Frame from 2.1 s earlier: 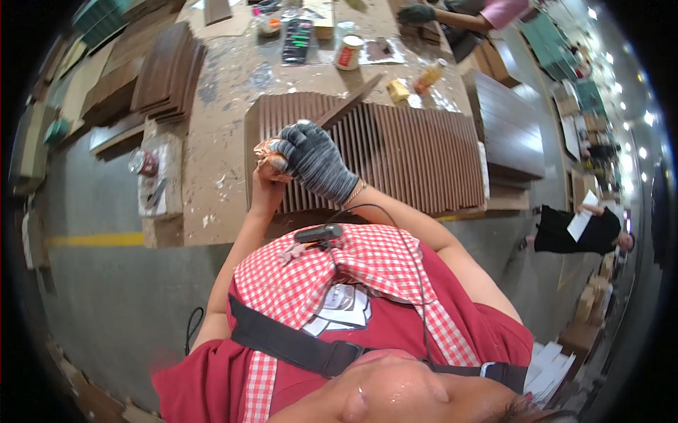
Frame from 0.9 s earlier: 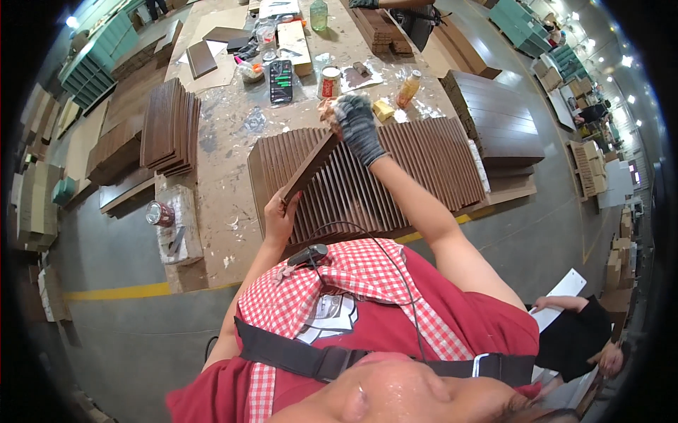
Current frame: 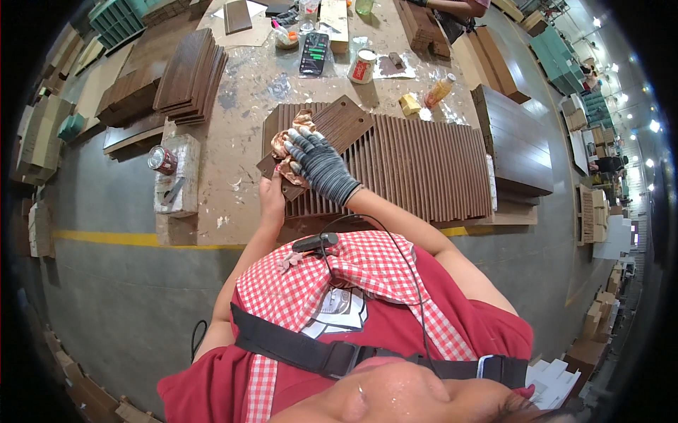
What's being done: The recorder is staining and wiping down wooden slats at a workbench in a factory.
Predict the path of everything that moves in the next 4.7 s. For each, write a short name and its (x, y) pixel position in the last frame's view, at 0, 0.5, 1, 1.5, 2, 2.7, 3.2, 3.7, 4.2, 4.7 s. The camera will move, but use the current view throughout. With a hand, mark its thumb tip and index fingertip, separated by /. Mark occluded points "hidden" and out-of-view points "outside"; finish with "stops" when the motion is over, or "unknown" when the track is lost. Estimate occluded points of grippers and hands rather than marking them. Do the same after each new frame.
brown wooden slat: (321, 142) (313, 145) (323, 131) (312, 163) (311, 167) (308, 166) (308, 166) (317, 159) (329, 155) (327, 165)
stained crumpled rag: (290, 146) (313, 149) (409, 101) (356, 123) (330, 131) (321, 138) (291, 147) (407, 117) (398, 122) (387, 129)
left hand: (278, 167)/(284, 161) (277, 169)/(283, 164) (284, 177)/(283, 160) (271, 187)/(262, 171) (270, 181)/(265, 176) (269, 181)/(269, 171) (267, 199)/(266, 186) (268, 191)/(267, 182) (278, 183)/(279, 171) (282, 191)/(280, 176)
right hand: (299, 152)/(294, 135) (318, 160)/(310, 142) (420, 93)/(410, 95) (357, 111)/(356, 105) (323, 129)/(327, 117) (325, 148)/(319, 134) (307, 152)/(301, 137) (416, 112)/(409, 106) (411, 116)/(408, 114) (403, 128)/(402, 116)

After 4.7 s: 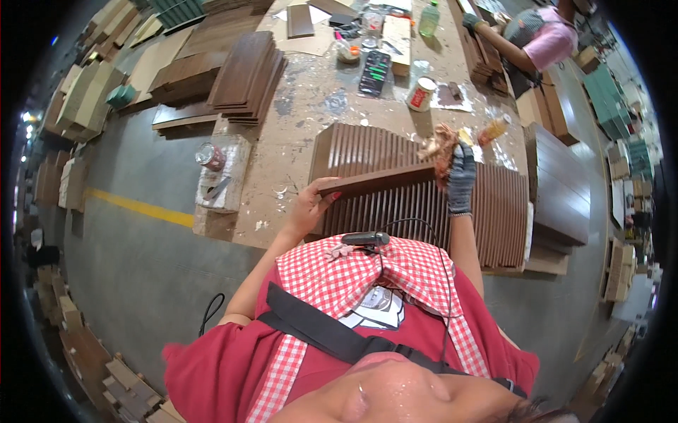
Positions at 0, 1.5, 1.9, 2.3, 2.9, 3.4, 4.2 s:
brown wooden slat: (379, 181) (382, 181) (353, 195) (386, 184) (376, 175) stops
stained crumpled rag: (441, 150) (452, 152) (377, 164) (455, 156) (450, 176) (454, 166) (454, 169)
left hand: (336, 195)/(337, 180) (343, 181)/(340, 167) (346, 207)/(344, 197) (342, 201)/(340, 194) (310, 166)/(298, 190) (352, 87)/(346, 87) (353, 89)/(349, 92)
right hand: (456, 151)/(455, 139) (461, 150)/(455, 141) (391, 163)/(388, 151) (466, 150)/(463, 145) (462, 175)/(465, 170) (464, 167)/(467, 161) (462, 173)/(466, 167)

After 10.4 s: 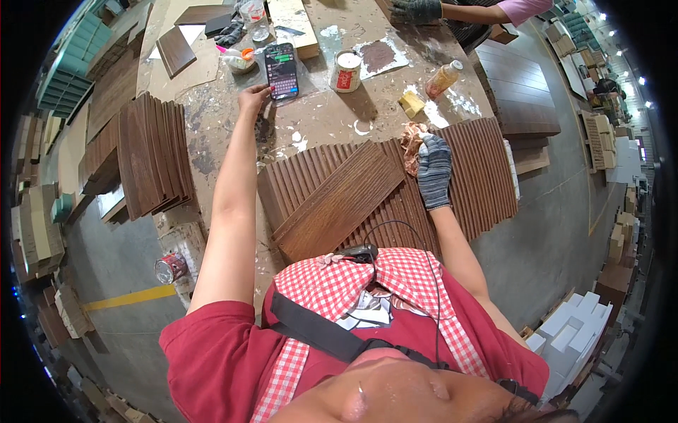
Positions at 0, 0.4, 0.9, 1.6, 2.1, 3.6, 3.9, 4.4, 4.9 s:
left hand: (273, 85)/(270, 86) (277, 85)/(269, 90) (275, 85)/(267, 89) (287, 83)/(268, 91) (279, 84)/(270, 92) (273, 87)/(258, 89) (259, 87)/(252, 92) (271, 84)/(263, 84) (289, 84)/(266, 88)

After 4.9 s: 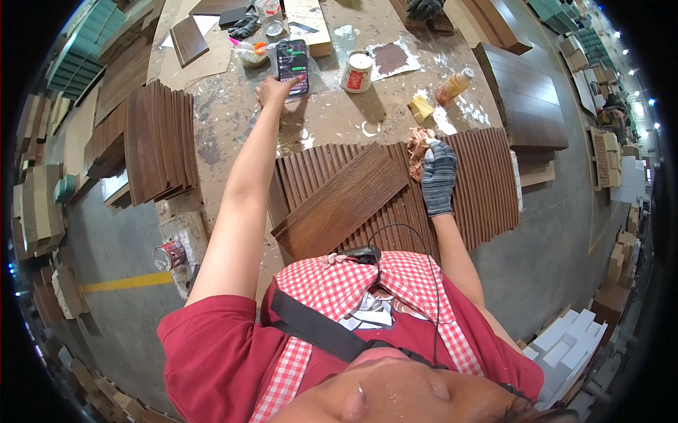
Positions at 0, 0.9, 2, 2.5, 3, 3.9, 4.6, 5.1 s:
smartphone with clear plastic sleeve: (292, 68) (292, 68) (291, 69) (291, 68) (291, 67) (291, 68) (293, 70) (251, 68)
left hand: (301, 80)/(278, 83) (296, 87)/(279, 84) (298, 84)/(280, 82) (302, 85)/(279, 82) (300, 82)/(279, 81) (294, 89)/(280, 83) (275, 71)/(281, 73) (233, 75)/(241, 74)

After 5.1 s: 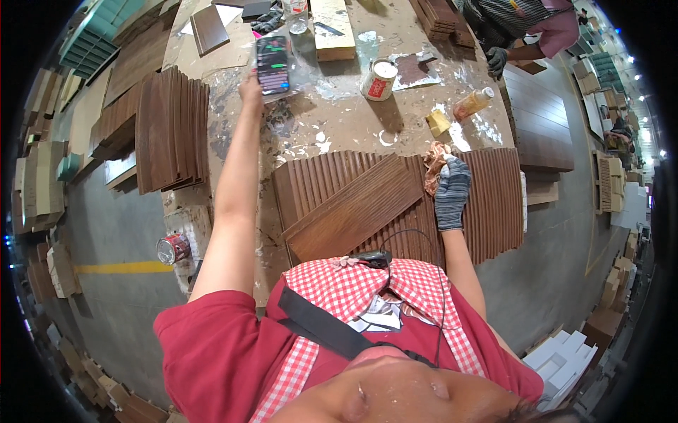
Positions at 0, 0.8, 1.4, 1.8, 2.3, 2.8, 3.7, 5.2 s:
brown wooden slat: (354, 209) (354, 209) (354, 209) (354, 209) (354, 209) (354, 209) (354, 209) (381, 167)
stained crumpled rag: (434, 166) (439, 172) (440, 172) (440, 171) (441, 172) (437, 171) (419, 134) (373, 142)
smartphone with clear plastic sleeve: (272, 65) (232, 55) (232, 54) (252, 49) stops
left hand: (253, 69)/(261, 69) (217, 57)/(217, 67) (225, 68)/(218, 65) (234, 84)/(244, 69) (251, 75)/(217, 75) (237, 67)/(209, 69) (300, 177)/(287, 160) (331, 155)/(314, 137)
right hand: (445, 169)/(448, 159) (451, 176)/(452, 164) (452, 176)/(453, 165) (452, 176)/(453, 164) (452, 177)/(454, 165) (448, 178)/(449, 168) (423, 127)/(417, 123) (370, 155)/(369, 139)

